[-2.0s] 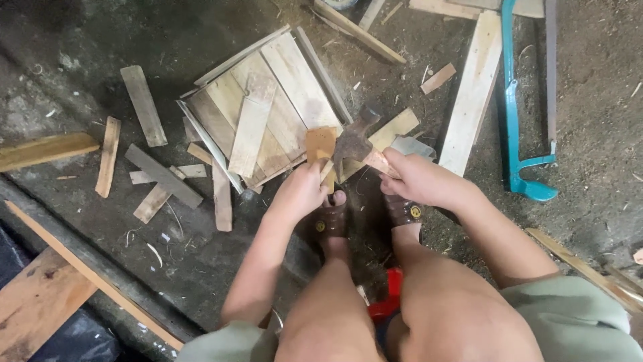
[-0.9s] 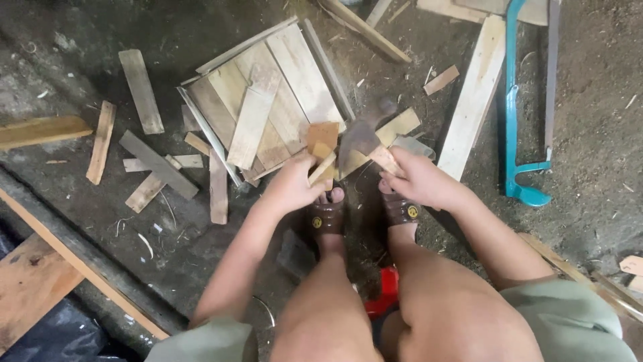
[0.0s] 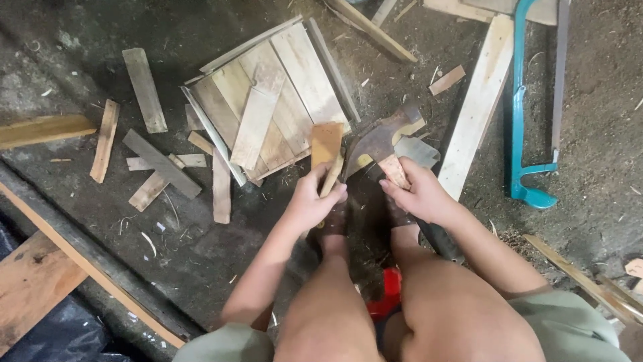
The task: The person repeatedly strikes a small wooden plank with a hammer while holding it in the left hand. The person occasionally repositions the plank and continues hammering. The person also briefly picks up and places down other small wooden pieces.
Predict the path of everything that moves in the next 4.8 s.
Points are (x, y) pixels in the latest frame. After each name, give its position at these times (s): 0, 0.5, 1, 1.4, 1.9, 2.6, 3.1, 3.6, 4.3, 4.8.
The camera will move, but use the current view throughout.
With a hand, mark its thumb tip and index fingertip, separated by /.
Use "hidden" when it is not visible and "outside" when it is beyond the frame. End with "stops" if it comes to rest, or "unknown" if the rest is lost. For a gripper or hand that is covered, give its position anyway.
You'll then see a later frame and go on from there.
claw hammer: (394, 172) (395, 173) (392, 173) (388, 172) (387, 184) (392, 187) (395, 186) (401, 187) stops
grey-brown wooden plank: (331, 178) (328, 183) (329, 185) (328, 184) (325, 198) (326, 202) (330, 200) (333, 193) (339, 193) (334, 197)
left hand: (343, 190)/(343, 177) (332, 198)/(333, 166) (342, 194)/(342, 178) (339, 192)/(338, 176) (326, 211)/(334, 191) (318, 217)/(327, 208) (334, 214)/(341, 191) (335, 208)/(340, 173) (338, 209)/(342, 170) (332, 208)/(336, 169)
right hand: (384, 183)/(396, 185) (389, 188)/(397, 179) (390, 188)/(397, 167) (386, 188)/(393, 173) (396, 201)/(400, 193) (407, 203)/(393, 186) (397, 203)/(401, 192) (386, 197)/(400, 189) (387, 197)/(404, 194) (400, 202)/(406, 191)

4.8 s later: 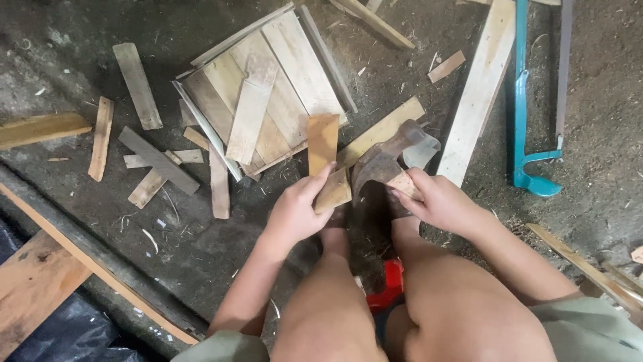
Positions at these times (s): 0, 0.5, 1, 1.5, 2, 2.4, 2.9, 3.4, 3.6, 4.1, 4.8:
claw hammer: (402, 183) (397, 182) (396, 181) (401, 187) (385, 186) (424, 189) (429, 193) (436, 192) (439, 193) (444, 195) (427, 196)
grey-brown wooden plank: (332, 193) (326, 197) (326, 197) (329, 200) (318, 199) (335, 184) (329, 184) (331, 187) (333, 188) (330, 189) (333, 174)
left hand: (329, 204)/(333, 164) (316, 211)/(325, 175) (311, 210)/(327, 175) (331, 217)/(337, 182) (345, 197)/(337, 199) (340, 198)/(342, 180) (340, 208)/(330, 172) (341, 217)/(333, 164) (342, 219)/(335, 164) (339, 217)/(336, 167) (347, 193)/(337, 157)
right hand: (400, 197)/(407, 185) (411, 195)/(408, 183) (419, 194)/(407, 179) (402, 199)/(405, 188) (406, 189)/(409, 186) (388, 199)/(392, 180) (396, 203)/(404, 185) (402, 199)/(407, 181) (403, 196)/(408, 177) (397, 207)/(412, 185) (387, 198)/(404, 184)

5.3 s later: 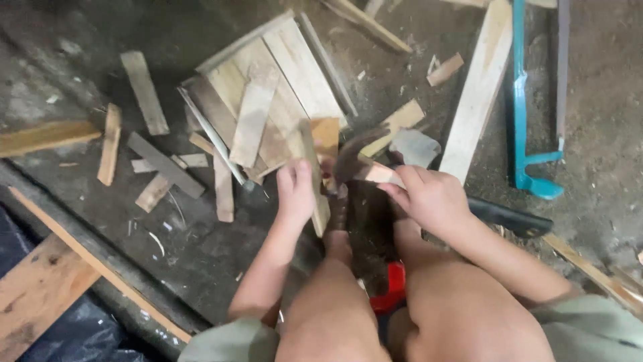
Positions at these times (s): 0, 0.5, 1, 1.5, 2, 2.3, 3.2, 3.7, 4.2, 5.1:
claw hammer: (417, 187) (425, 190) (466, 138) (476, 133) (482, 137) stops
grey-brown wooden plank: (314, 181) (295, 180) (279, 158) (274, 108) (280, 110) (281, 108) (283, 109) stops
left hand: (306, 159)/(325, 159) (280, 156)/(304, 144) (269, 128)/(277, 138) (277, 96)/(260, 102) (285, 103)/(262, 108) (285, 104)/(263, 109) (286, 106)/(259, 105) (289, 105)/(264, 107) stops
right hand: (387, 187)/(403, 175) (400, 187)/(413, 177) (455, 138)/(469, 142) (466, 134)/(482, 129) (383, 140)/(380, 116) (388, 138)/(387, 122) (373, 122)/(377, 122) (374, 121)/(378, 118) (371, 126)/(374, 120) (375, 113)/(380, 109)

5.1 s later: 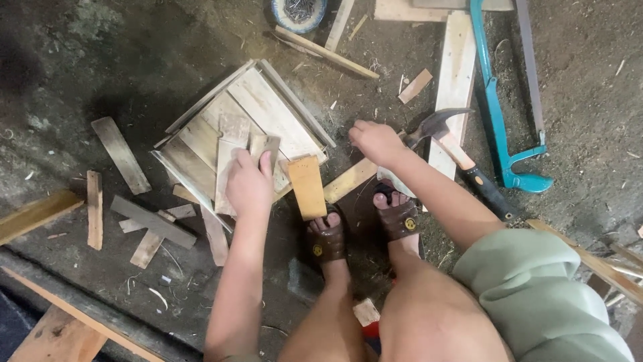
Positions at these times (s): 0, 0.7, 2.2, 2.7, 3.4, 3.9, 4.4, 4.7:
grey-brown wooden plank: (265, 157) (266, 157) (269, 158) (268, 157) (270, 157) (269, 156) (267, 186) (293, 188)
left hand: (269, 152)/(248, 159) (269, 152)/(250, 161) (271, 153)/(251, 161) (271, 153)/(251, 162) (272, 153)/(252, 160) (268, 157)/(247, 156) (266, 153)/(252, 154) (272, 162)/(280, 170)
right hand: (353, 143)/(358, 139) (351, 143)/(358, 139) (356, 148)/(362, 144) (354, 153)/(358, 149) (361, 142)/(366, 139) (314, 20)/(315, 9) (341, 89)/(354, 90) (310, 222)/(308, 191)

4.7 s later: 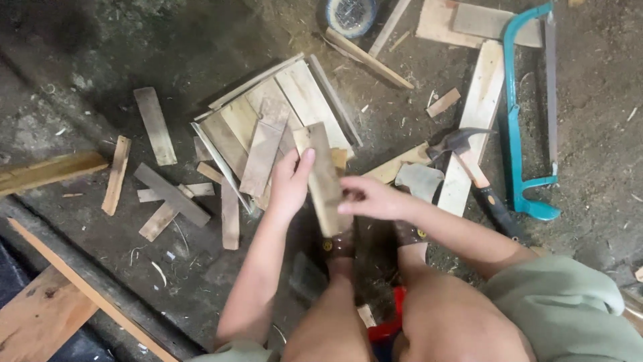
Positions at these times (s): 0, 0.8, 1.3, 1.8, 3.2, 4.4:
grey-brown wooden plank: (323, 179) (366, 177) (370, 178) (364, 157) (400, 147) (422, 140)
orange wooden plank: (340, 161) (333, 186) (318, 196) (315, 181) (300, 147) (360, 154)
left hand: (311, 149)/(313, 159) (329, 193)/(320, 189) (311, 188)/(303, 184) (296, 177)/(299, 171) (288, 191)/(277, 169) (358, 215)/(345, 190)
right hand: (335, 214)/(334, 186) (373, 185)/(386, 183) (368, 195)/(373, 170) (373, 173)/(380, 151) (399, 168)/(410, 156) (359, 162)/(361, 167)

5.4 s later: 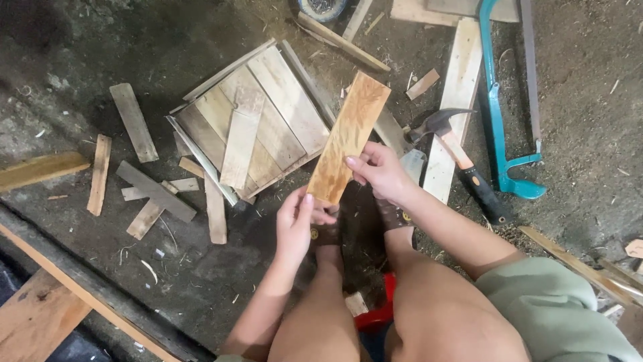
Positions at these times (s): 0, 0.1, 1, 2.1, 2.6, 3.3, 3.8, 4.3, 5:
claw hammer: (458, 154) (458, 154) (458, 154) (458, 154) (458, 154) (459, 151) (460, 157) (421, 161) (377, 157)
orange wooden plank: (349, 139) (349, 139) (320, 184) (300, 169) (301, 157) (284, 144) (287, 144) (293, 146) (295, 147)
left hand: (306, 196)/(313, 185) (305, 193)/(309, 183) (280, 173)/(282, 165) (260, 202)/(259, 199) (317, 190)/(286, 143) (304, 165)/(261, 136) (306, 166)/(264, 138) (305, 168)/(269, 140) (304, 168)/(272, 142)
right hand: (349, 158)/(349, 157) (347, 158)/(348, 157) (338, 194)/(330, 179) (344, 145)/(342, 154) (324, 143)/(324, 150) (449, 154)/(465, 151) (456, 175)/(468, 175) (419, 174)/(417, 171) (365, 160)/(381, 158)

